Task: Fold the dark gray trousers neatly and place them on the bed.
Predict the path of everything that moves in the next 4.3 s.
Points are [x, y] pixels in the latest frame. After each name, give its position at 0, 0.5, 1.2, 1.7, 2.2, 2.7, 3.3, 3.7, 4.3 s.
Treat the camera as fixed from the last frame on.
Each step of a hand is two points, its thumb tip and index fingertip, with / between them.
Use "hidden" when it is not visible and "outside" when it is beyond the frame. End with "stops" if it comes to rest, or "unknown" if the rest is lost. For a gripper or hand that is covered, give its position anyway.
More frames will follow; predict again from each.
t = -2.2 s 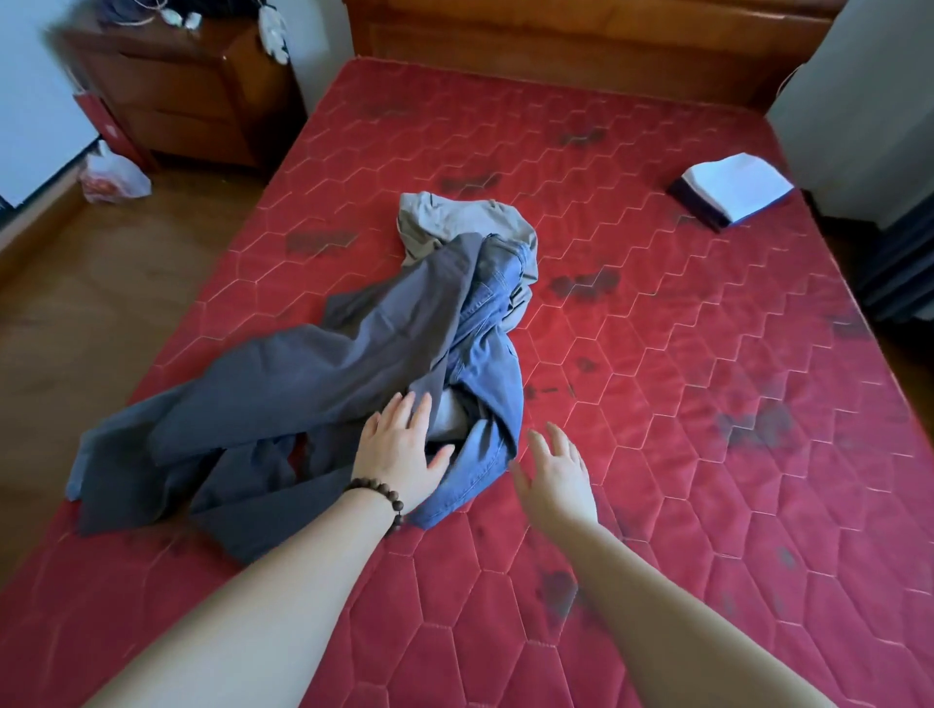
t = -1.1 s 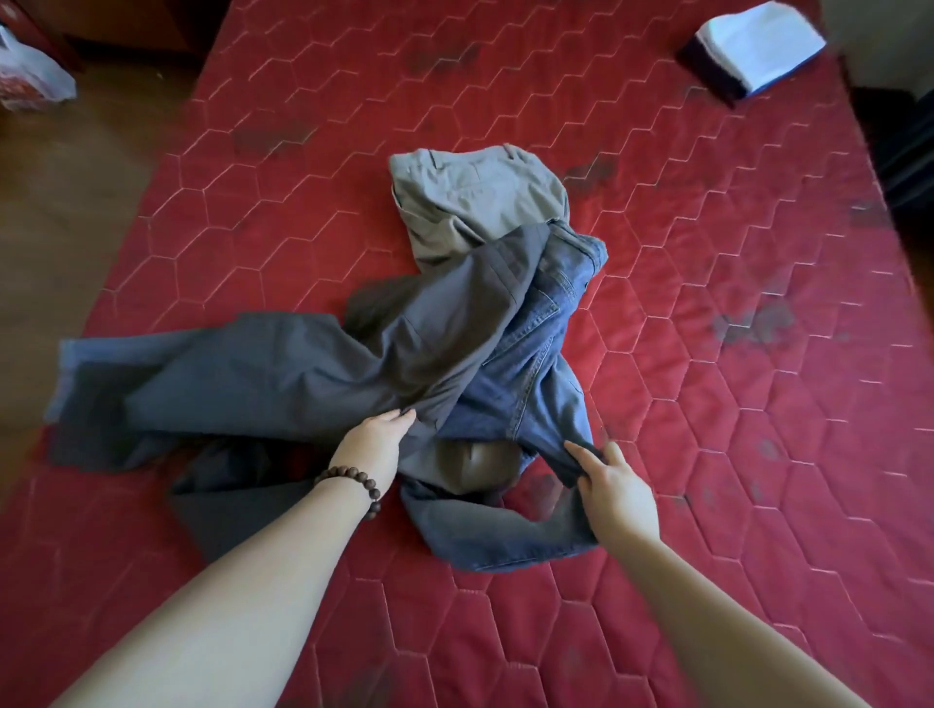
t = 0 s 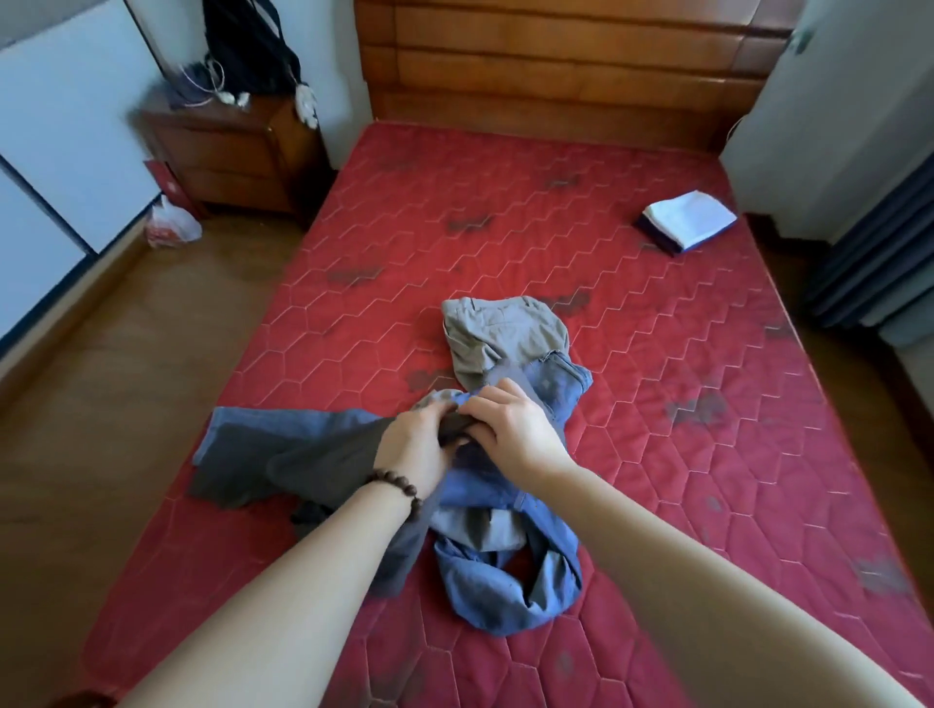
dark gray trousers: [365, 460] [421, 420] outside outside outside outside outside hidden hidden
left hand: [465, 435]/[463, 399] [480, 231]/[487, 204] outside outside unknown
right hand: [474, 425]/[464, 417] [586, 316]/[599, 273] outside unknown

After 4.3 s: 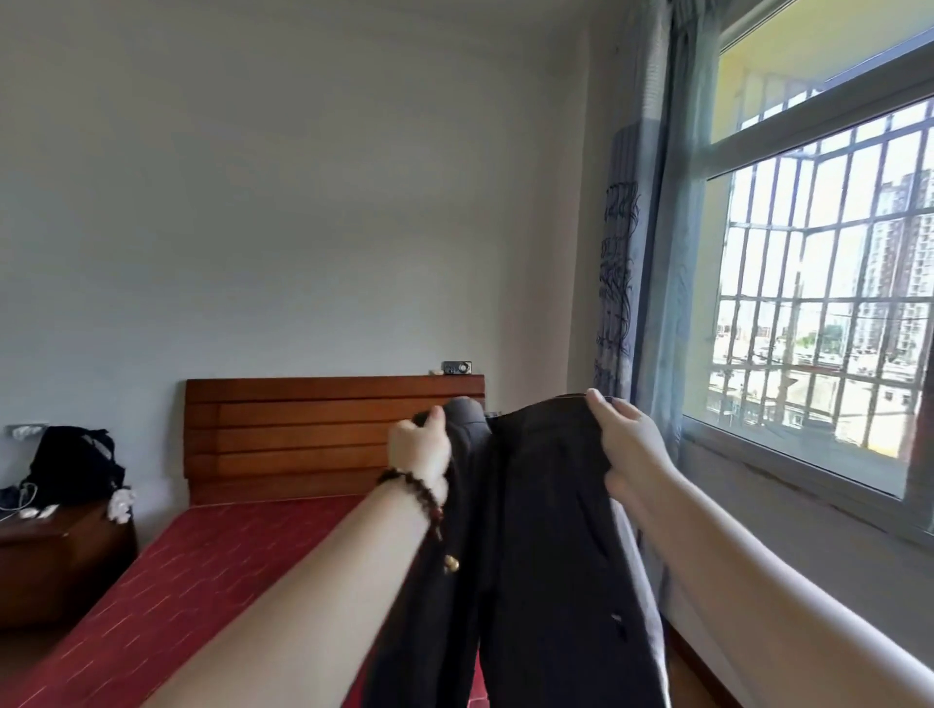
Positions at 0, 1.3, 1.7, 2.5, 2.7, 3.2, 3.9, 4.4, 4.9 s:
dark gray trousers: [525, 599] [519, 560] [542, 548] [524, 570] [520, 570] [511, 573] [506, 587] [483, 631] outside
left hand: [437, 405]/[442, 431] [473, 359]/[471, 356] [455, 333]/[452, 332] [472, 365]/[476, 369] [474, 367]/[484, 371] [475, 384]/[465, 374] [474, 412]/[469, 391] [457, 410]/[455, 402] [459, 476]/[452, 463]
right hand: [581, 390]/[571, 406] [566, 411]/[562, 386] [602, 469]/[594, 450] [578, 385]/[574, 383] [574, 396]/[577, 386] [564, 402]/[559, 345] [583, 408]/[602, 393] [580, 480]/[573, 455] outside

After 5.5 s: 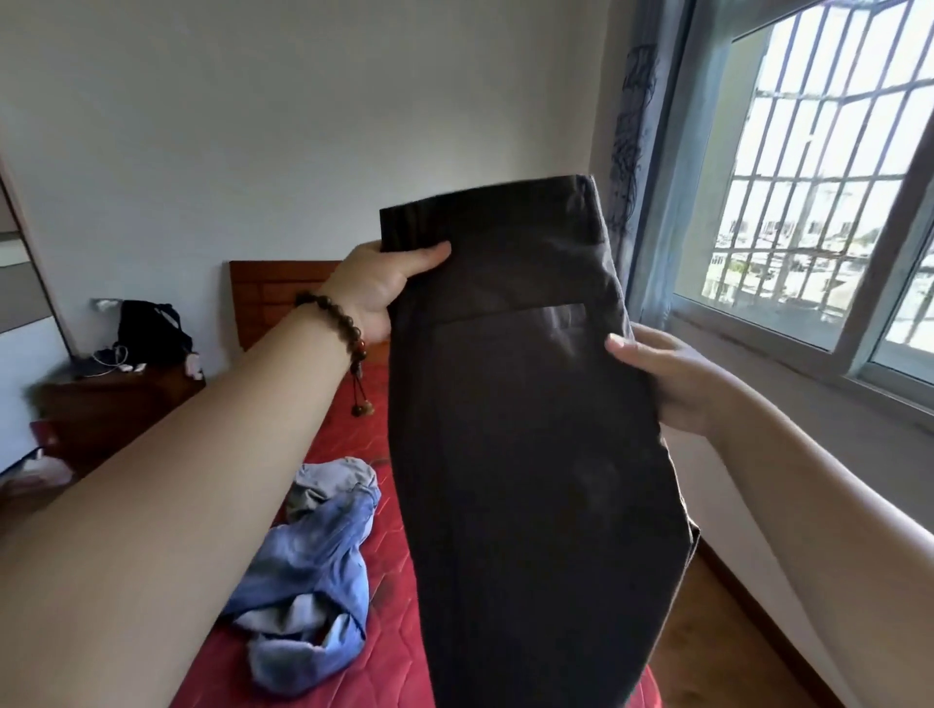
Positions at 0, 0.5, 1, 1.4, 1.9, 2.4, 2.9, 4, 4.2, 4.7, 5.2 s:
dark gray trousers: [533, 496] [487, 544] [475, 530] [466, 542] [471, 603] [462, 577] [462, 600] stops
left hand: [454, 254]/[452, 251] [451, 393]/[446, 390] [433, 426]/[433, 424] [427, 446]/[423, 453] [416, 516]/[415, 524] [420, 489]/[413, 495] [444, 515]/[439, 503] [439, 518]/[438, 504] [449, 550]/[448, 538] [452, 602]/[449, 585] [453, 677]/[451, 653]
right hand: [602, 349]/[577, 341] [513, 412]/[514, 399] [485, 425]/[487, 422] [470, 440]/[477, 443] [472, 507]/[488, 511] [468, 482]/[473, 482] [453, 505]/[452, 493] [469, 531]/[472, 516] [456, 545]/[457, 529] [457, 588]/[458, 572] [460, 662]/[461, 641]

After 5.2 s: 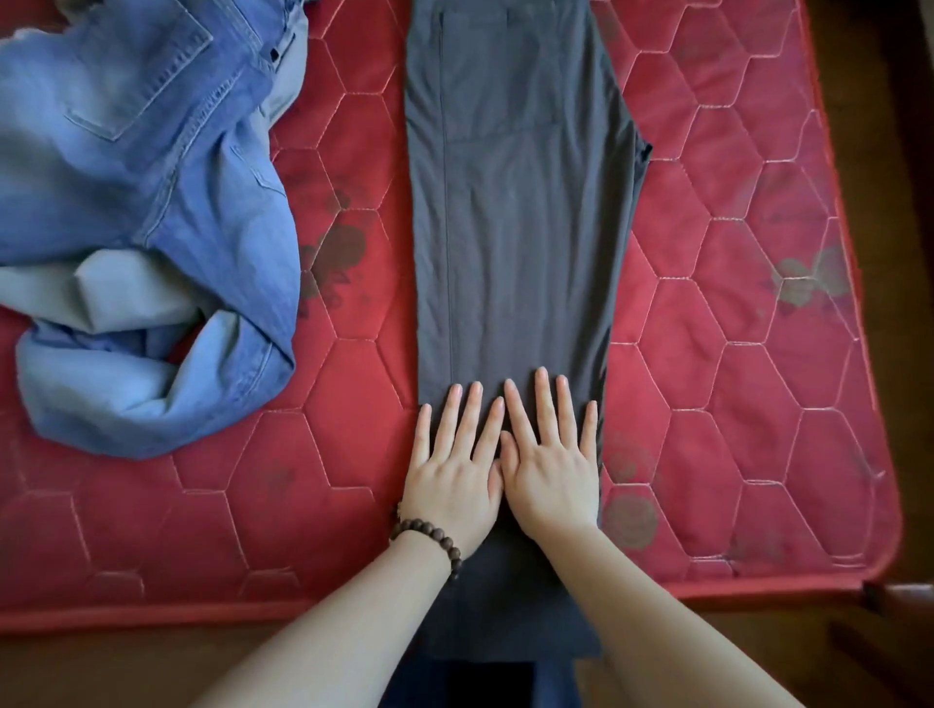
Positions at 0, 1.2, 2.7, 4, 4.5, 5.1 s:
dark gray trousers: [518, 263] [516, 290] [524, 349] [513, 302] [514, 241] [514, 241]
left hand: [493, 457]/[491, 402] [460, 612]/[452, 612] [458, 550]/[442, 482] [445, 183]/[454, 165] [459, 73]/[438, 15] [512, 140]/[497, 90]
right hand: [509, 430]/[514, 382] [574, 582]/[593, 619] [588, 569]/[608, 522] [591, 174]/[619, 114] [591, 53]/outside [580, 131]/[604, 92]

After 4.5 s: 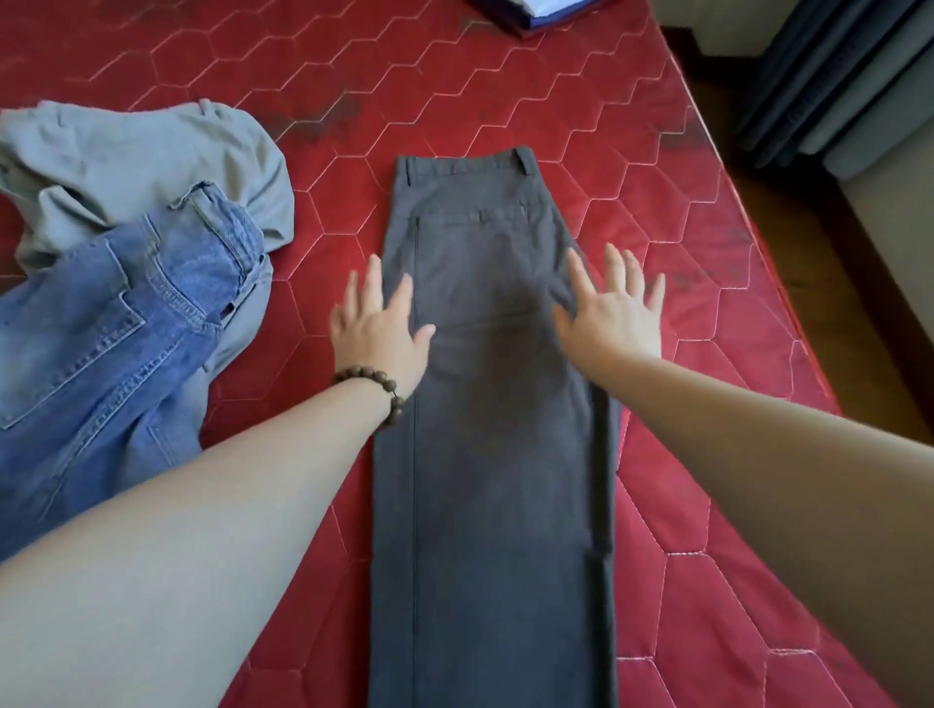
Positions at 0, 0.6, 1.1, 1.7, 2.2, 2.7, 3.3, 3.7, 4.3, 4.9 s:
dark gray trousers: [493, 453] [493, 453] [493, 453] [493, 453] [489, 493] [499, 502] [502, 490] [502, 524] [495, 494] [493, 495]
left hand: [425, 322]/[403, 271] [483, 385]/[466, 330] [467, 631]/[466, 557] outside outside outside outside outside [387, 612]/[382, 599] [389, 545]/[385, 544]
right hand: [561, 303]/[576, 249] [556, 375]/[578, 333] [488, 610]/[504, 538] outside outside outside outside outside [543, 619]/[566, 598] [545, 546]/[559, 546]

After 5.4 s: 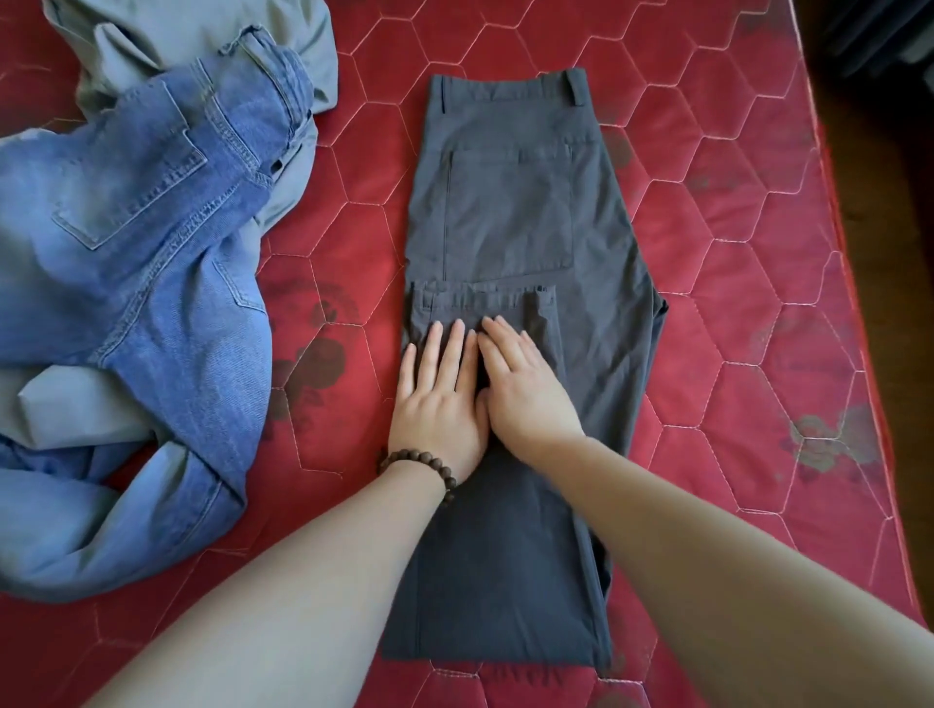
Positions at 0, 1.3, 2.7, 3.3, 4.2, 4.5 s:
dark gray trousers: [518, 365] [518, 365] [515, 357] [519, 351] [514, 342] [513, 343]
left hand: [479, 387]/[467, 336] [458, 591]/[448, 514] [429, 568]/[409, 557] [419, 540]/[381, 583] [431, 357]/[427, 340] [425, 347]/[412, 335]
right hand: [491, 378]/[481, 330] [499, 580]/[522, 510] [567, 550]/[581, 561] [568, 526]/[574, 532] [562, 358]/[568, 346] [560, 352]/[568, 351]

